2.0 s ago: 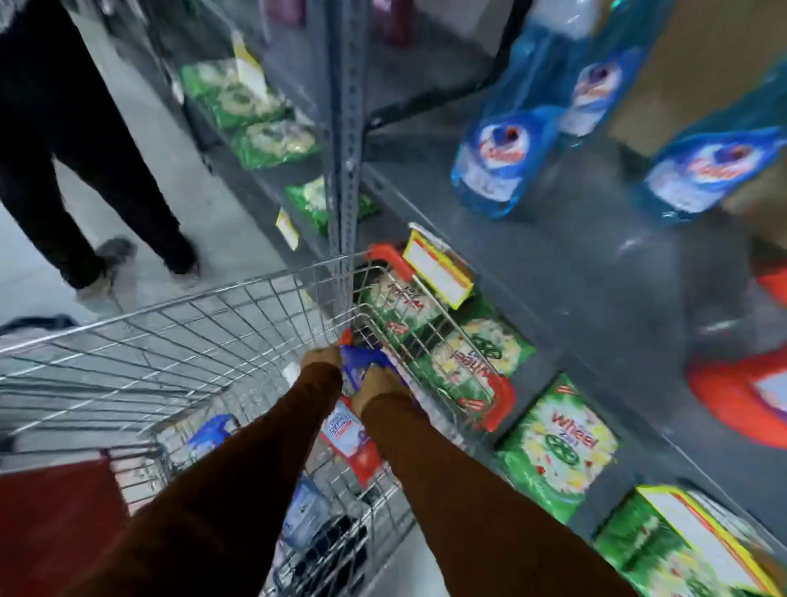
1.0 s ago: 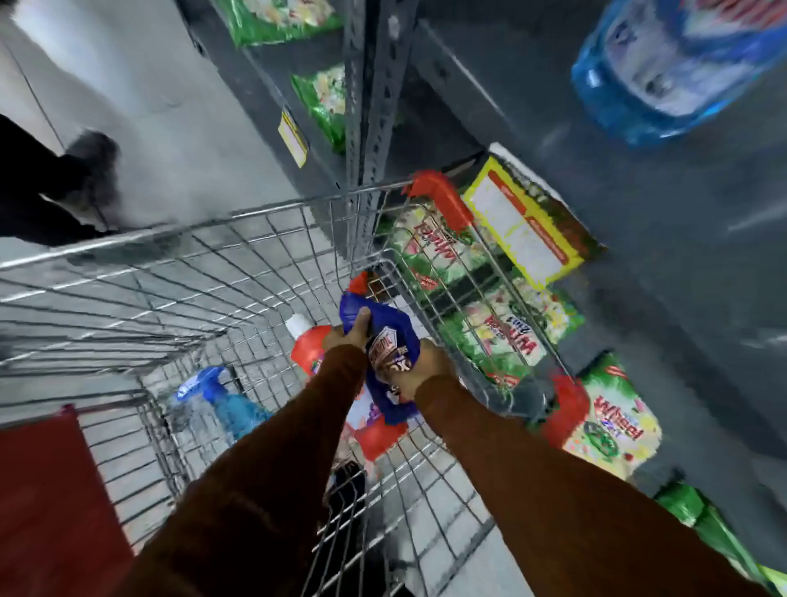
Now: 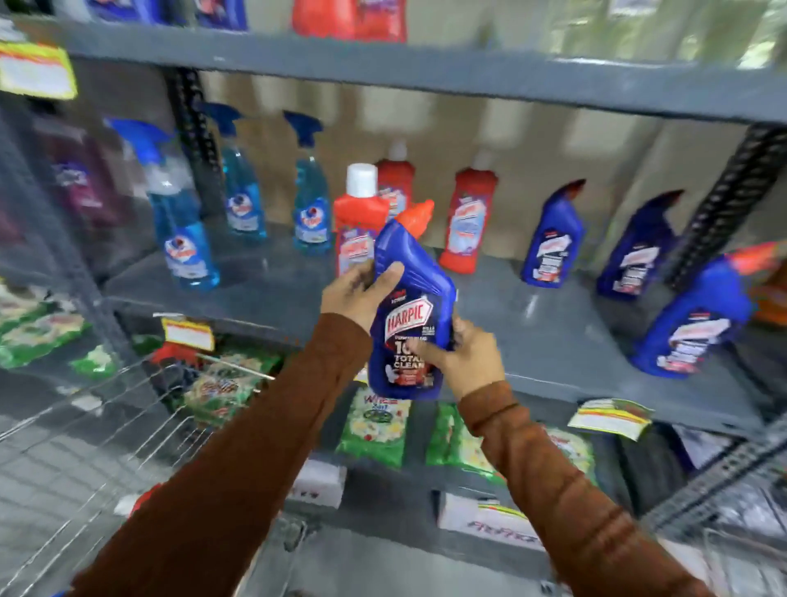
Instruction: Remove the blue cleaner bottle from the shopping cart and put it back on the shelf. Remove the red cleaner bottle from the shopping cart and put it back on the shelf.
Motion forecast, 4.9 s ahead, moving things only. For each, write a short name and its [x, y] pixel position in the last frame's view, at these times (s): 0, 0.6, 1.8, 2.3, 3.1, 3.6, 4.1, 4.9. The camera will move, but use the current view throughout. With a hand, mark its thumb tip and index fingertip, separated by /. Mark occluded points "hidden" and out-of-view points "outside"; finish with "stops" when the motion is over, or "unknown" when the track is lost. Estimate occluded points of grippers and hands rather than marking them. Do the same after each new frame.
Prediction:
dark blue Harpic cleaner bottle: [409, 315] [567, 289] [581, 307] stops
red Harpic bottle with white cap: [150, 499] [150, 499] [150, 499] [150, 499] [188, 515] [133, 443] [276, 357] [481, 282]
left hand: [397, 273]/[396, 271] [564, 265]/[563, 253] [352, 318]/[347, 298] unknown
right hand: [398, 348]/[413, 331] [555, 320]/[589, 292] [398, 348]/[397, 353] [180, 450]/[189, 455] [197, 545]/[218, 512] [139, 484]/[163, 458] [270, 420]/[297, 381] [452, 329]/[485, 303]

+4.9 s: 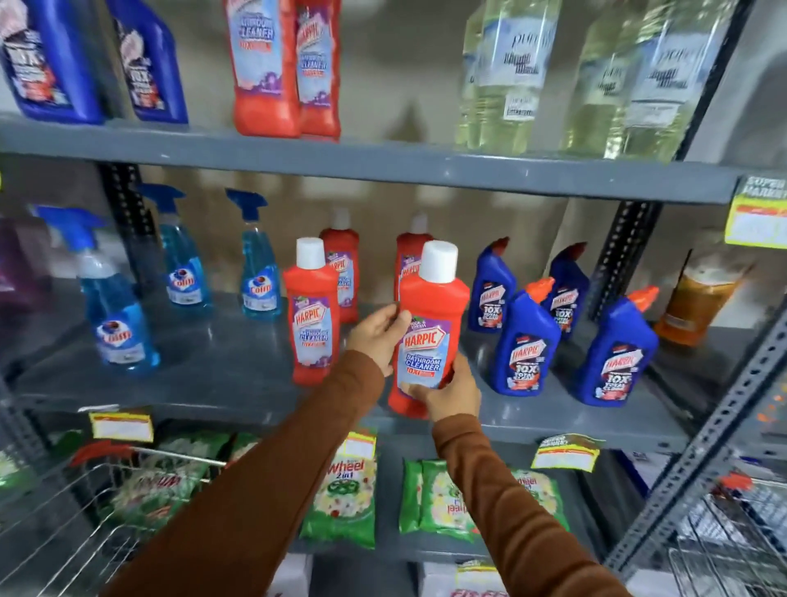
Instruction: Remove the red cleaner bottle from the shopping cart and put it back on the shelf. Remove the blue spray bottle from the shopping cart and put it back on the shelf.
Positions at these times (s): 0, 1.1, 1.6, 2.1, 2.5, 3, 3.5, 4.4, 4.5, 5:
blue Colin spray bottle: outside outside outside outside outside outside [101, 497] [213, 315] [211, 306] [211, 303]
left hand: [409, 313]/[407, 304] [365, 355]/[370, 347] unknown
right hand: [406, 387]/[434, 357] [422, 380]/[433, 367] [118, 560]/[120, 552] outside outside outside [119, 574]/[129, 530] [211, 372]/[235, 347] [211, 358]/[232, 337] [218, 352]/[238, 332]

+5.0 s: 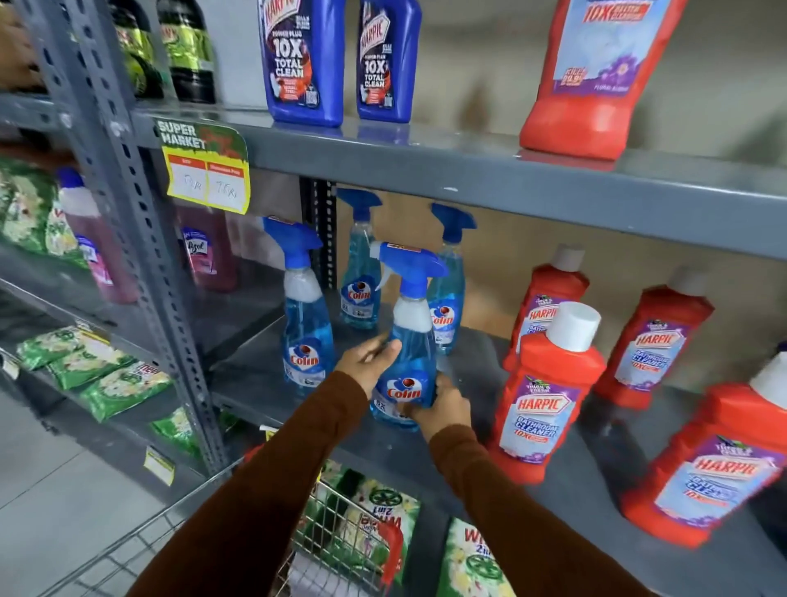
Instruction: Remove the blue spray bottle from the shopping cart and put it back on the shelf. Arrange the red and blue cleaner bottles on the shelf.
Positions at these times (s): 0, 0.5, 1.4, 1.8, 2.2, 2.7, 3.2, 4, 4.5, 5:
red Harpic bottle with white cap: [719, 465] [719, 465] [719, 465] [719, 465] [719, 465] [719, 465] [719, 465] [719, 465] [709, 456] [704, 457]
left hand: [398, 345]/[395, 334] [379, 364]/[385, 364] [280, 366]/[266, 357] [293, 356]/[285, 347] [278, 366]/[279, 376] [467, 419]/[472, 415] [480, 418]/[506, 415] [588, 495]/[570, 477] [642, 485]/[642, 472] [635, 491]/[630, 479]
right hand: [401, 406]/[421, 381] [406, 414]/[424, 386] [314, 387]/[339, 376] [317, 368]/[327, 371] [334, 391]/[328, 389] [552, 463]/[533, 474] [568, 447]/[531, 454] [690, 527]/[666, 544] [751, 508]/[674, 504] [761, 533]/[705, 527]

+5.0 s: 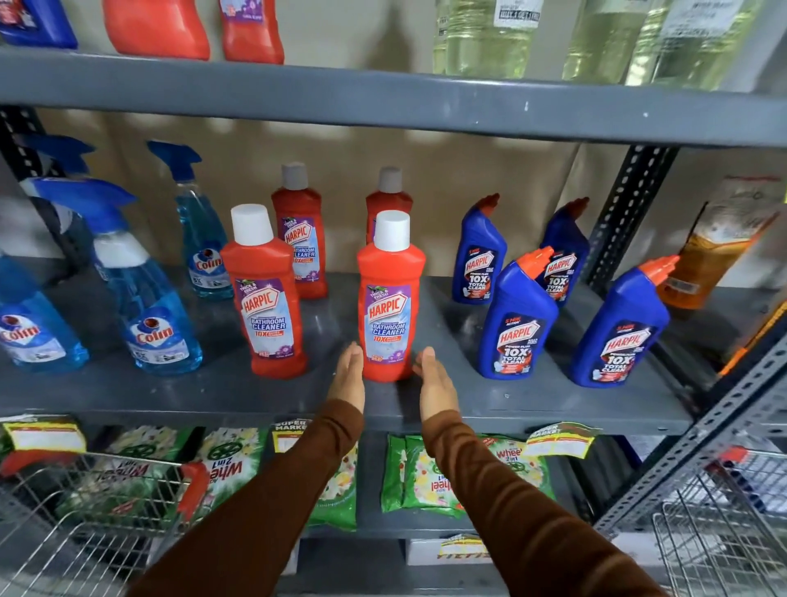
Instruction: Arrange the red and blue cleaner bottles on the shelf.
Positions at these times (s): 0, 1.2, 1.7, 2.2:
left hand: [357, 350]/[363, 345] [461, 343]/[464, 346] unknown
right hand: [428, 347]/[410, 360] [556, 353]/[525, 355] [548, 354]/[523, 359] [533, 361]/[520, 364]

